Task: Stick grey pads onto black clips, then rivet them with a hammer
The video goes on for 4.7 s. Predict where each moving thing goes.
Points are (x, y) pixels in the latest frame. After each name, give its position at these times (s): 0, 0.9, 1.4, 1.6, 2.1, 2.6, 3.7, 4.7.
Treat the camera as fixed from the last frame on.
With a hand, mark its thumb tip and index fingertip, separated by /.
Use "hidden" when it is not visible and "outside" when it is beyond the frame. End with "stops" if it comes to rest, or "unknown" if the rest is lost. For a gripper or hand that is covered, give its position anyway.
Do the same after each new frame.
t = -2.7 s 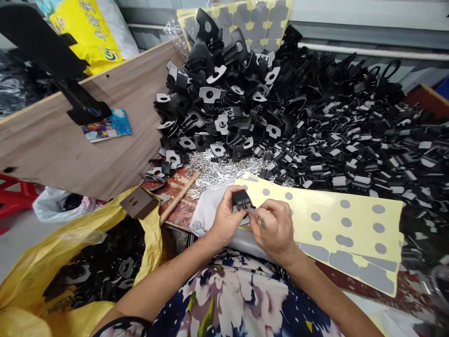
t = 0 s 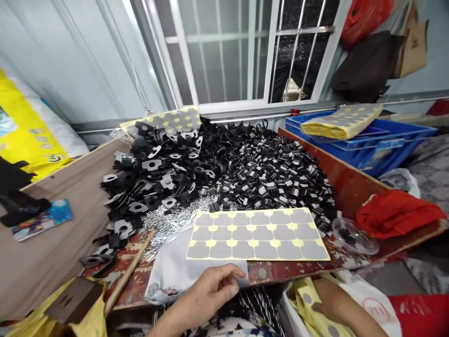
black plastic clip: hidden hidden hidden hidden hidden (235, 156) (214, 224) (208, 227)
left hand: (239, 292)/(246, 283) (223, 240)/(230, 226) unknown
right hand: (318, 309)/(310, 297) (219, 156)/(214, 148) (227, 159)/(219, 155) unknown

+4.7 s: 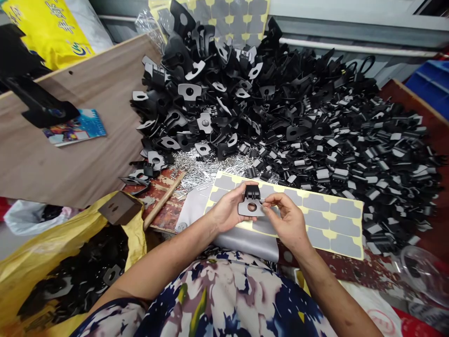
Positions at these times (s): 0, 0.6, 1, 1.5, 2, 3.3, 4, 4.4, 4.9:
black plastic clip: (252, 198) (242, 196) (240, 200) (228, 182) (234, 187) (229, 187) (226, 182) (221, 183) (229, 200)
grey adhesive pad: (251, 209) (248, 205) (245, 213) (234, 193) (236, 199) (236, 191) (240, 189) (231, 191) (226, 212)
left hand: (247, 183)/(257, 186) (252, 198)/(241, 184) (255, 211)/(244, 193) (244, 194)/(231, 170) (242, 190)/(236, 178) (234, 191)/(226, 179) (243, 183)/(226, 174) (242, 190)/(225, 173) (236, 205)/(237, 192)
right hand: (265, 206)/(267, 203) (261, 205)/(277, 185) (262, 200)/(258, 208) (254, 189)/(248, 194) (249, 191)/(247, 194) (247, 188)/(244, 193) (261, 191)/(258, 180) (267, 189)/(257, 187) (263, 182)/(254, 180)

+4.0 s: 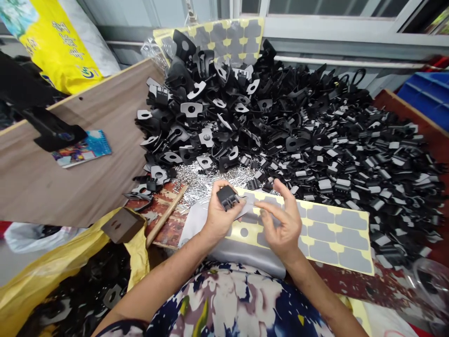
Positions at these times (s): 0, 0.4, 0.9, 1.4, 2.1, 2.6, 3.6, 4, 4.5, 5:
black plastic clip: (229, 198) (223, 199) (232, 216) hidden hidden hidden hidden hidden hidden hidden
black plastic clip: hidden hidden hidden hidden (230, 193) (243, 206) (242, 208) (242, 207) (238, 207) (230, 209)
grey adhesive pad: (243, 205) (234, 207) (229, 228) hidden hidden hidden hidden hidden hidden hidden
grey adhesive pad: hidden hidden hidden hidden (244, 224) (249, 220) (243, 216) (242, 216) (241, 221) (239, 215)
left hand: (246, 199)/(228, 190) (245, 206)/(227, 189) (239, 221)/(240, 206) (243, 178)/(245, 172) (237, 202)/(229, 178) (236, 193)/(244, 194) (235, 195)/(242, 196) (238, 198)/(243, 196) (248, 211)/(235, 197) (240, 208)/(230, 196)
right hand: (264, 207)/(261, 195) (270, 204)/(259, 201) (265, 195)/(256, 193) (272, 163)/(262, 162) (261, 235)/(253, 235) (263, 215)/(263, 209) (257, 212)/(257, 208) (256, 213)/(255, 212) (252, 215)/(252, 203) (241, 213)/(252, 189)

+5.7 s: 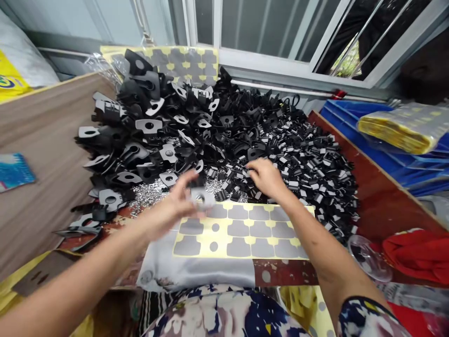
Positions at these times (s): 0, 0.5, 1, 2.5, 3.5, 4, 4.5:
black plastic clip: (256, 153) (230, 193) (206, 210) (209, 221) (198, 182) hidden hidden
black plastic clip: hidden hidden hidden hidden hidden (234, 186) (197, 210)
grey adhesive pad: hidden hidden hidden (204, 233) (198, 183) hidden hidden
left hand: (202, 209)/(199, 175) (213, 212)/(218, 193) (206, 212)/(207, 197) (206, 222)/(210, 209) (193, 181)/(192, 155) (223, 207)/(215, 185) (202, 209)/(198, 196)
right hand: (248, 174)/(243, 172) (240, 178)/(227, 174) (202, 259)/(193, 261) (219, 225)/(218, 222) (259, 169)/(252, 164) (242, 184)/(245, 186) (229, 220)/(221, 216)

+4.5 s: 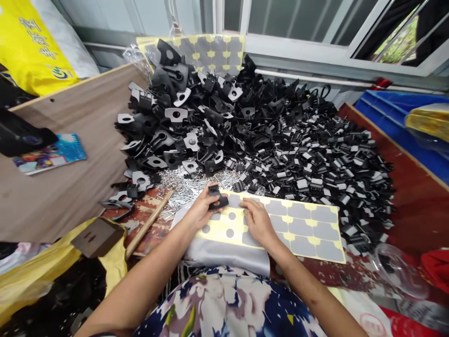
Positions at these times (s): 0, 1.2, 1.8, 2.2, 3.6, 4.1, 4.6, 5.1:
black plastic clip: (217, 198) (230, 207) (230, 207) (228, 205) hidden hidden hidden hidden
black plastic clip: hidden hidden hidden hidden (273, 147) (223, 191) (222, 196) (226, 201)
left hand: (221, 197)/(218, 184) (224, 193)/(234, 193) (225, 197)/(232, 192) (237, 208)/(228, 195) (235, 188)/(231, 171) (226, 194)/(226, 180) (222, 184)/(226, 182) (222, 188)/(231, 188)
right hand: (247, 211)/(239, 206) (243, 210)/(243, 205) (244, 210)/(243, 206) (239, 215)/(235, 204) (271, 150)/(270, 147) (224, 223)/(214, 223) (243, 203)/(245, 197) (240, 205)/(242, 202)

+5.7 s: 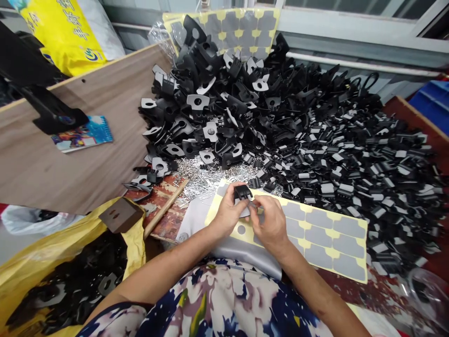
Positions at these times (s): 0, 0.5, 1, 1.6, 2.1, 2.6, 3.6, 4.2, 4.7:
black plastic clip: (243, 196) (243, 198) (250, 200) (230, 233) hidden hidden hidden hidden hidden
black plastic clip: hidden hidden hidden hidden hidden hidden hidden (284, 143) (297, 125)
grey adhesive pad: (245, 209) (246, 212) (250, 212) (225, 244) hidden hidden hidden hidden hidden
small round grey sticker dot: hidden hidden (251, 214) (265, 180) (273, 159) (244, 212) (238, 213) stops
left hand: (253, 200)/(244, 187) (252, 203)/(246, 186) (250, 203)/(252, 198) (232, 239)/(242, 221) (241, 136)/(238, 126) (226, 203)/(230, 199) (236, 226)/(240, 232) (225, 226)/(229, 224) (219, 203)/(221, 191)
right hand: (254, 208)/(250, 199) (257, 204)/(253, 198) (262, 205)/(259, 203) (247, 219)/(239, 205) (272, 154)/(271, 161) (250, 211)/(248, 215) (256, 203)/(251, 203) (285, 151)/(279, 149) (298, 132)/(294, 128)

